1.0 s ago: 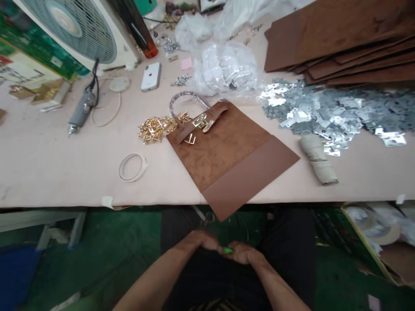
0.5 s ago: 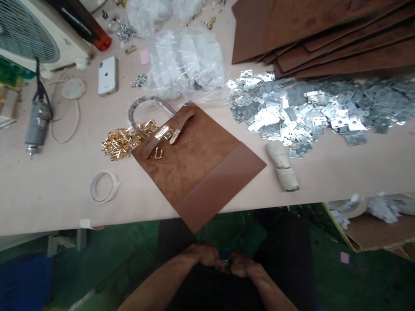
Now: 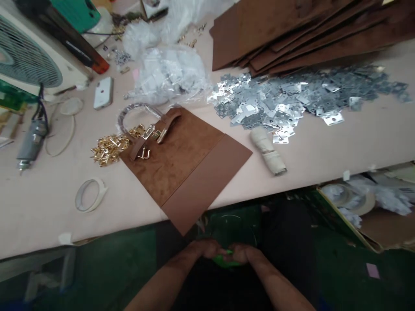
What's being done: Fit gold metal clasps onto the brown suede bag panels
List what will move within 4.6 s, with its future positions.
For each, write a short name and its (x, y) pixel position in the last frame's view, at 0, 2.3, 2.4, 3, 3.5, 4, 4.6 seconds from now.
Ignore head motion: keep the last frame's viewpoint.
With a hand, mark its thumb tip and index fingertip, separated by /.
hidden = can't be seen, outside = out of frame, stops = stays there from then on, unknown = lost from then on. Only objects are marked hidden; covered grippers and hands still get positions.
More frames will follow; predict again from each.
green plastic stool: (225, 257) outside outside hidden hidden hidden hidden
left hand: (226, 255)/(220, 259) (21, 241)/(43, 243) (22, 241)/(44, 243) (0, 244)/(28, 248) (1, 243)/(33, 243) outside/(21, 244) unknown

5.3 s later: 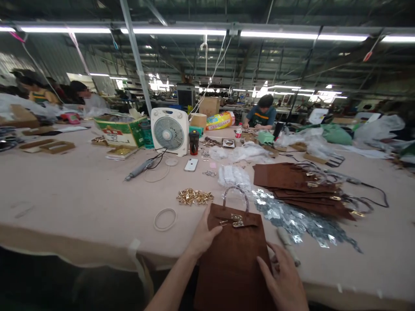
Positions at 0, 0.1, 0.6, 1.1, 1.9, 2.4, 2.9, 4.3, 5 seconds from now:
brown suede bag panel with handle: (232, 257) (234, 262) (234, 263) (236, 266) (235, 257) (233, 257) (236, 258) (240, 261) (240, 259)
left hand: (222, 228)/(212, 201) (225, 229)/(217, 202) (229, 219)/(226, 215) (214, 210)/(217, 209) (209, 210)/(211, 206) unknown
right hand: (260, 256)/(265, 242) (257, 247)/(259, 233) (246, 230)/(244, 219) (225, 229)/(228, 220) (224, 223)/(222, 218) (224, 222)/(222, 217) (219, 219)/(221, 216) (232, 218)/(230, 215) (226, 217)/(226, 214)

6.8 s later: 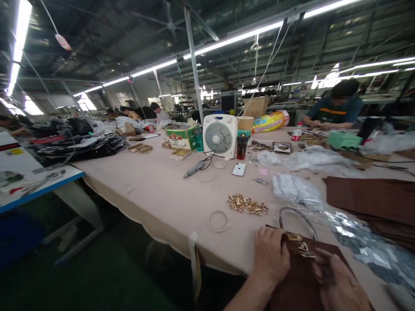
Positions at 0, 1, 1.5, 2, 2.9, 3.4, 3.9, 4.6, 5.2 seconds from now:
brown suede bag panel with handle: (305, 283) (322, 301) (322, 301) (322, 301) (322, 301) (320, 310) outside outside (316, 306)
gold metal clasp: hidden hidden hidden hidden (319, 212) (362, 268) (368, 273) (347, 264) (346, 255)
left hand: (285, 247)/(288, 236) (261, 216)/(258, 207) (268, 219)/(273, 206) (264, 201)/(263, 200) (321, 214)/(318, 215) (355, 264)/(361, 279) (346, 259)/(343, 260) (347, 249)/(360, 253) (336, 283)/(330, 272)

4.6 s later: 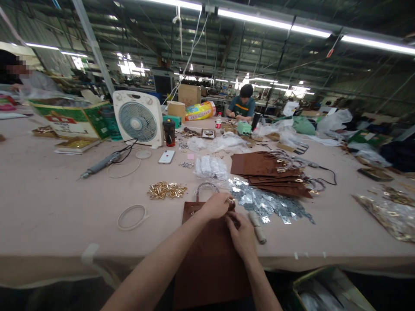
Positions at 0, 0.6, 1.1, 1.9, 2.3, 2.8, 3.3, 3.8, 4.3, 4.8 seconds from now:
gold metal clasp: (228, 213) (230, 207) (229, 207) (232, 205) (230, 207) (228, 206) (226, 205) (227, 208) stops
left hand: (228, 203)/(235, 203) (221, 229)/(219, 224) (218, 227)/(217, 227) (182, 227)/(183, 214) (225, 223)/(216, 201) (227, 218)/(215, 204) (226, 216)/(216, 205) (222, 218)/(218, 202) (197, 215)/(196, 211) (183, 207)/(186, 205)
right hand: (229, 216)/(226, 213) (231, 208)/(230, 207) (231, 208)/(230, 207) (233, 207)/(232, 206) (232, 208)/(231, 207) (229, 209)/(229, 208) (228, 207)/(228, 205) (228, 209)/(235, 198) (229, 211)/(237, 201) (231, 211)/(238, 202)

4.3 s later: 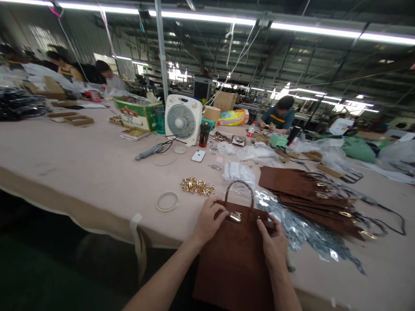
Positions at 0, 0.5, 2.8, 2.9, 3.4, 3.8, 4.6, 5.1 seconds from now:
brown suede bag panel with handle: (235, 256) (235, 252) (279, 251) (268, 247) (238, 252) (226, 253) (236, 241) (236, 241)
left hand: (228, 215)/(227, 211) (216, 204)/(219, 203) (251, 232)/(244, 216) (243, 219)/(236, 209) (224, 212)/(219, 200) (214, 213)/(211, 194) (238, 220)/(237, 214) (239, 217)/(237, 214)

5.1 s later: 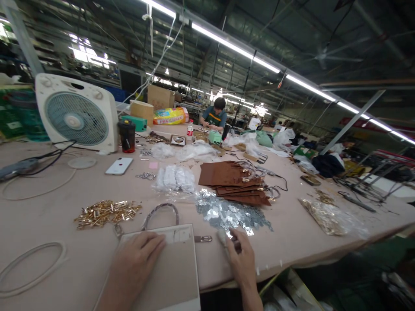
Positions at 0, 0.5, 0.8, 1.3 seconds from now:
left hand: (162, 244)/(164, 238) (161, 243)/(164, 238) (163, 248)/(163, 236) (185, 251)/(186, 236)
right hand: (228, 238)/(229, 229) (224, 215)/(222, 210) (224, 216)/(224, 214) (227, 213)/(229, 212)

